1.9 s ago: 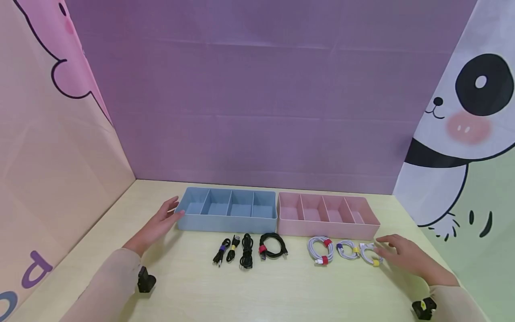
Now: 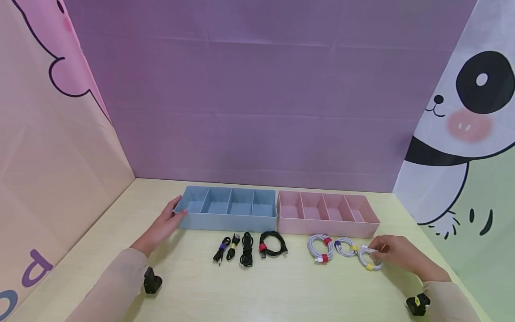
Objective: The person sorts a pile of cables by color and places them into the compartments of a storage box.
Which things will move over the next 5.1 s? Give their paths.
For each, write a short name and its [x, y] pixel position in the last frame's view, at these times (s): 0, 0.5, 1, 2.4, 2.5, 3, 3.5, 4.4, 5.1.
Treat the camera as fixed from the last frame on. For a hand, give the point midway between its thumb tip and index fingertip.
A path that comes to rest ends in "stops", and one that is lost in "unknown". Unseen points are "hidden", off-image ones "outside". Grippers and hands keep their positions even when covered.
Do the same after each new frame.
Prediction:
white coiled cable with yellow tie: [370, 258] [370, 257] [368, 250] [361, 233] [360, 231] [356, 224] [351, 217] [344, 212] [340, 210]
right hand: [360, 251] [362, 251] [359, 245] [354, 228] [354, 227] [351, 221] [347, 215] [341, 210] [337, 209]

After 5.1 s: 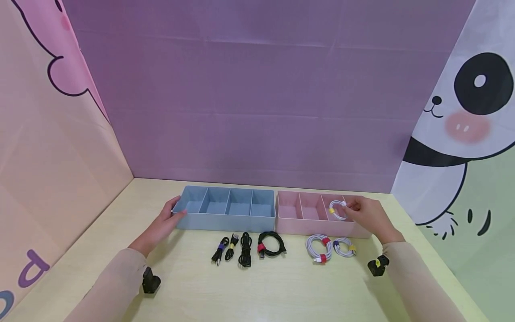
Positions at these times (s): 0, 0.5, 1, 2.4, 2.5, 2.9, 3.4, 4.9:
right hand: [336, 209] [334, 209] [334, 208] [339, 216] [340, 216] [343, 219] [342, 228] [337, 242]

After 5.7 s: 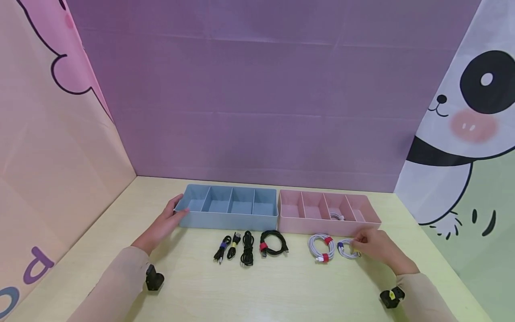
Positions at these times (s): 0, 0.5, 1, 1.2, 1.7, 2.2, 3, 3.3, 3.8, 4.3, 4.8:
white coiled cable with blue and yellow ties: [348, 249] [349, 246] [347, 243] [346, 242] [345, 239] [342, 232] [336, 224] [333, 219] [328, 213] [324, 209] [321, 208]
right hand: [343, 242] [342, 239] [341, 237] [341, 236] [339, 233] [338, 227] [331, 219] [328, 216] [324, 210] [320, 206] [318, 204]

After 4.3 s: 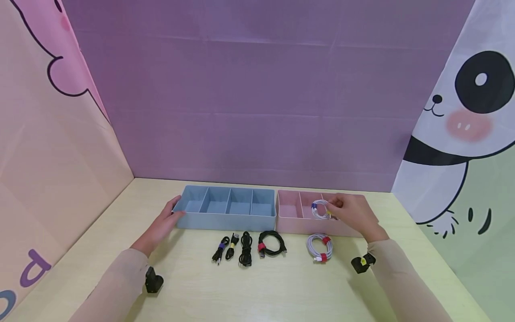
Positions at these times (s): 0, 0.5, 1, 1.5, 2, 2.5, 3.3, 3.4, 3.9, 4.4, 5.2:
white coiled cable with blue and yellow ties: [322, 209] [319, 208] [318, 206] [314, 206] [314, 206] [310, 212] stops
right hand: [318, 206] [316, 204] [314, 203] [310, 204] [309, 203] [312, 203] [314, 209] [314, 209] [316, 211] [315, 214] [322, 227]

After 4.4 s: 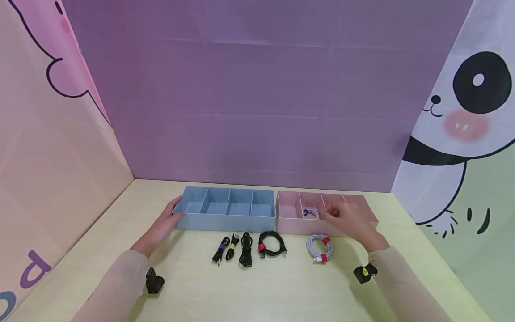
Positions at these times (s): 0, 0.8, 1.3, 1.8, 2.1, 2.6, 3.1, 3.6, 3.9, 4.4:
right hand: [315, 215] [322, 228] [322, 237] [322, 240] [322, 243] stops

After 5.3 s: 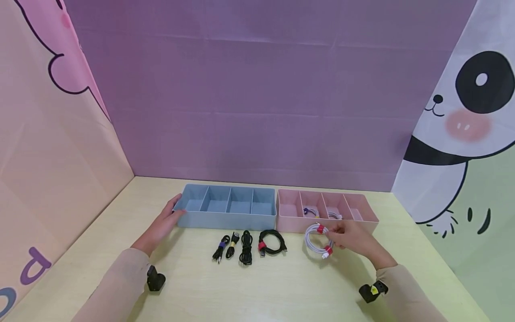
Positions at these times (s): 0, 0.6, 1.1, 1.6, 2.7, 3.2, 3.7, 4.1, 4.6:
white coiled cable with red ties: [319, 241] [317, 233] [314, 224] [312, 219] [303, 208] [299, 204] [297, 202] stops
right hand: [318, 234] [316, 226] [314, 218] [312, 213] [303, 202] [299, 198] [298, 197] stops

